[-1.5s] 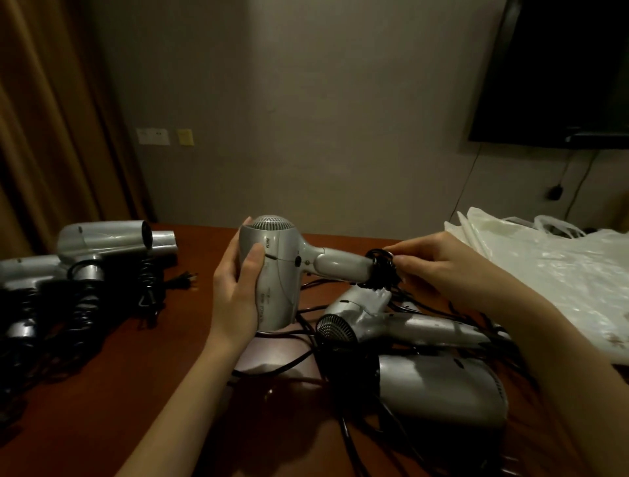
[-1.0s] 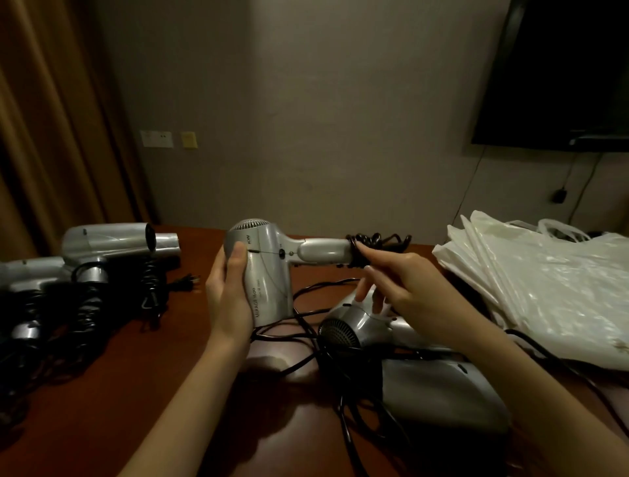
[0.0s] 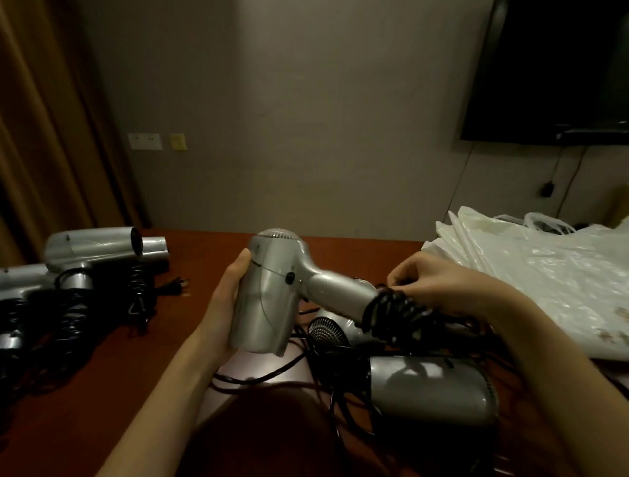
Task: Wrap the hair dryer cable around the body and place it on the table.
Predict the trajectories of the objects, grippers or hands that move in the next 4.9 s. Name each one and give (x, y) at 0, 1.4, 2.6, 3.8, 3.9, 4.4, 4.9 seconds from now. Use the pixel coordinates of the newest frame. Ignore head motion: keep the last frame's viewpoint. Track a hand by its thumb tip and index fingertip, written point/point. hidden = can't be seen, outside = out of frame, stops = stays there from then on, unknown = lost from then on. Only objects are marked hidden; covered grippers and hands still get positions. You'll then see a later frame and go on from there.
silver hair dryer with black cord: (287, 281) (273, 259) (309, 290) (273, 258) (275, 259) (272, 252) (287, 250)
left hand: (260, 249)/(289, 267) (229, 246)/(255, 243) (277, 258)/(295, 262) (231, 250)/(245, 237) (239, 244)/(249, 239) (228, 246)/(248, 242) (248, 246)/(263, 238)
right hand: (378, 299)/(399, 313) (351, 269)/(360, 304) (375, 264)/(389, 288) (345, 270)/(326, 268) (348, 270)/(333, 284) (357, 263)/(349, 313) (417, 255)/(431, 302)

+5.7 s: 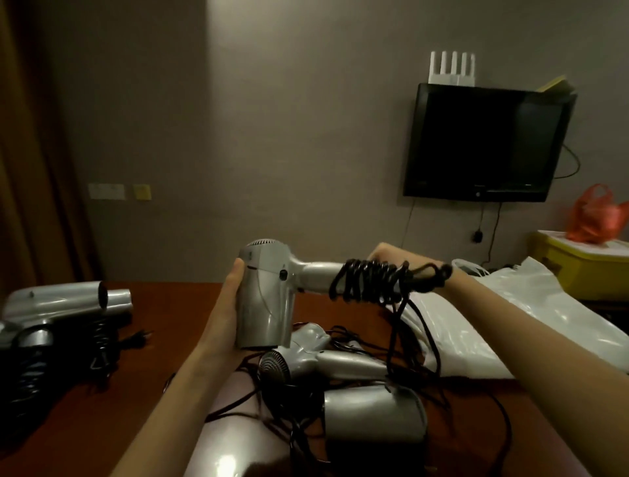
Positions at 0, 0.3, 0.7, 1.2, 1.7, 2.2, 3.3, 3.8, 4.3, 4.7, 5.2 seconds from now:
silver hair dryer with black cord: (281, 279) (267, 302) (262, 308) (249, 282) (233, 299) (264, 329) (222, 307) (250, 325) (248, 327) (214, 310) (220, 307)
left hand: (247, 264)/(284, 280) (242, 276)/(256, 282) (240, 279)/(254, 287) (210, 264)/(218, 257) (194, 299)/(229, 293) (235, 306)/(255, 310) (187, 299)/(202, 294) (214, 306)/(248, 313) (218, 308)/(234, 303) (181, 303)/(179, 290) (180, 300)/(213, 296)
right hand: (361, 280)/(384, 291) (339, 276)/(343, 273) (333, 272)/(357, 266) (310, 271)/(306, 278) (281, 314)/(284, 338) (328, 316)/(344, 311) (264, 329)/(287, 353) (305, 322)/(306, 325) (282, 289)/(305, 301) (263, 299)/(271, 327) (261, 325)/(299, 341)

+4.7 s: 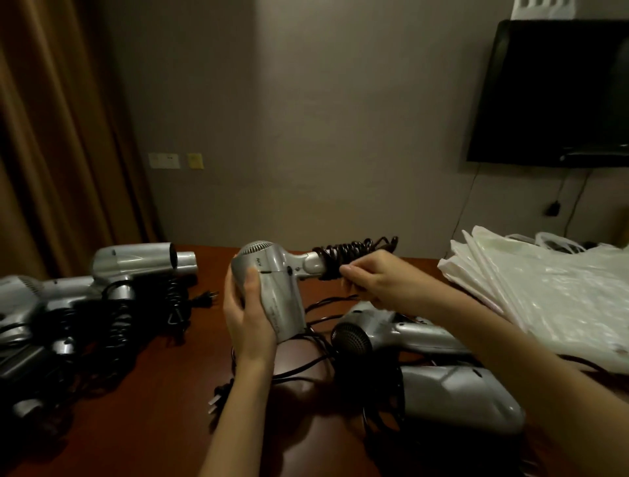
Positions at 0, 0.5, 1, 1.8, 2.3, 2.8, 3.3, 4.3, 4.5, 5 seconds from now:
silver hair dryer with black cord: (286, 275) (292, 273) (312, 292) (291, 281) (282, 278) (279, 272) (299, 293) (248, 246) (232, 252) (226, 256)
left hand: (255, 266)/(247, 253) (252, 263)/(280, 261) (280, 264)/(309, 274) (255, 266)/(266, 265) (246, 269)/(259, 266) (244, 264)/(279, 264) (269, 273)/(299, 279) (222, 273)/(226, 268) (235, 285)/(231, 265) (225, 285)/(223, 274)
right hand: (336, 266)/(346, 296) (336, 294)/(376, 313) (366, 255)/(393, 249) (322, 283)/(313, 298) (321, 291)/(305, 310) (321, 285)/(339, 300) (335, 277)/(328, 263) (241, 261)/(256, 270) (225, 264)/(237, 273) (223, 264)/(243, 281)

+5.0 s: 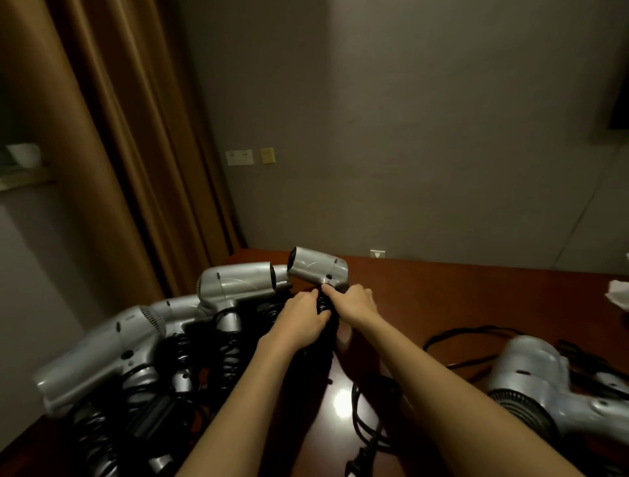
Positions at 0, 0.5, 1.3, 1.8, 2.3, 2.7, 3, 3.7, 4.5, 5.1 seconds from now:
silver hair dryer with black cord: (550, 398) (550, 398) (496, 349) (457, 349) (434, 363) (429, 370) (368, 356) (365, 380) (403, 373) (410, 386)
left hand: (329, 310)/(322, 294) (391, 344)/(381, 323) (506, 367)/(455, 306) (453, 350)/(406, 316) (529, 322)/(513, 330) (539, 360)/(531, 354) (449, 343)/(432, 335) (426, 372)/(416, 351) (497, 321)/(494, 314) (529, 326)/(470, 306)
right hand: (323, 283)/(342, 299) (423, 312)/(425, 313) outside/(614, 404) (587, 359)/(585, 366) outside outside (550, 328)/(579, 294) (478, 365)/(478, 372) outside (550, 338)/(535, 338)

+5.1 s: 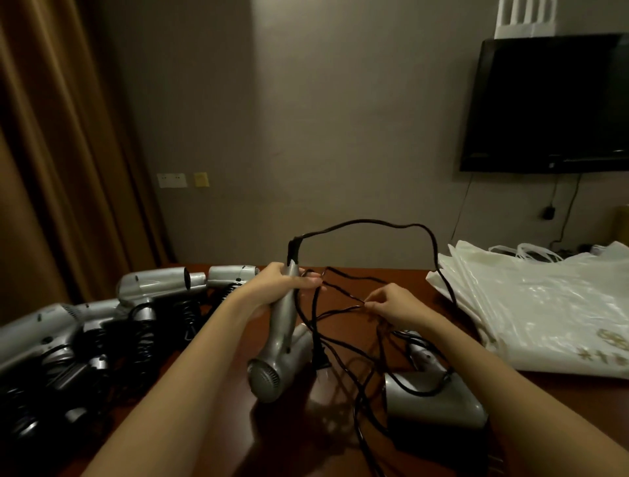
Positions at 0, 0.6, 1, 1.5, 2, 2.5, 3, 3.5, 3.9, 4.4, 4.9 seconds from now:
silver hair dryer with black cord: (280, 344) (280, 341) (264, 336) (261, 319) (307, 327) (312, 312) (293, 307) (303, 308) (323, 327) (309, 317) (318, 329)
left hand: (330, 287)/(313, 283) (329, 292)/(319, 283) (320, 297)/(301, 299) (354, 312)/(341, 299) (324, 313)/(306, 293) (301, 297)/(315, 304) (279, 296)/(288, 299) (290, 296)/(306, 295) (321, 311)/(316, 305) (301, 303)/(302, 302) (317, 316)/(317, 311)
right hand: (364, 302)/(362, 305) (348, 272)/(339, 284) (377, 268)/(368, 270) (339, 274)/(349, 285) (370, 299)/(367, 309) (384, 282)/(380, 285) (419, 302)/(407, 297) (393, 323)/(381, 334) (386, 312)/(384, 317) (393, 318)/(374, 300) (396, 343)/(402, 346)

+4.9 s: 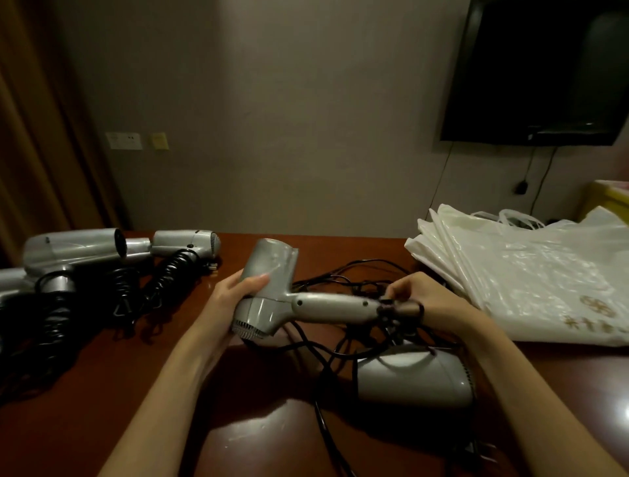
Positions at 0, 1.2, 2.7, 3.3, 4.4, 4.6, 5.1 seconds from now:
silver hair dryer with black cord: (279, 298) (281, 298) (291, 296) (286, 298) (268, 273) (271, 280) (275, 292)
left hand: (277, 282)/(279, 277) (270, 279)/(276, 275) (281, 279)/(297, 284) (277, 277)/(285, 271) (257, 257)/(265, 255) (262, 263)/(273, 265) (269, 278)/(271, 255)
right hand: (371, 313)/(377, 316) (374, 305)/(385, 312) (377, 311)/(376, 318) (388, 283)/(383, 277) (357, 283)/(359, 301) (362, 299)/(377, 311) (366, 283)/(364, 285)

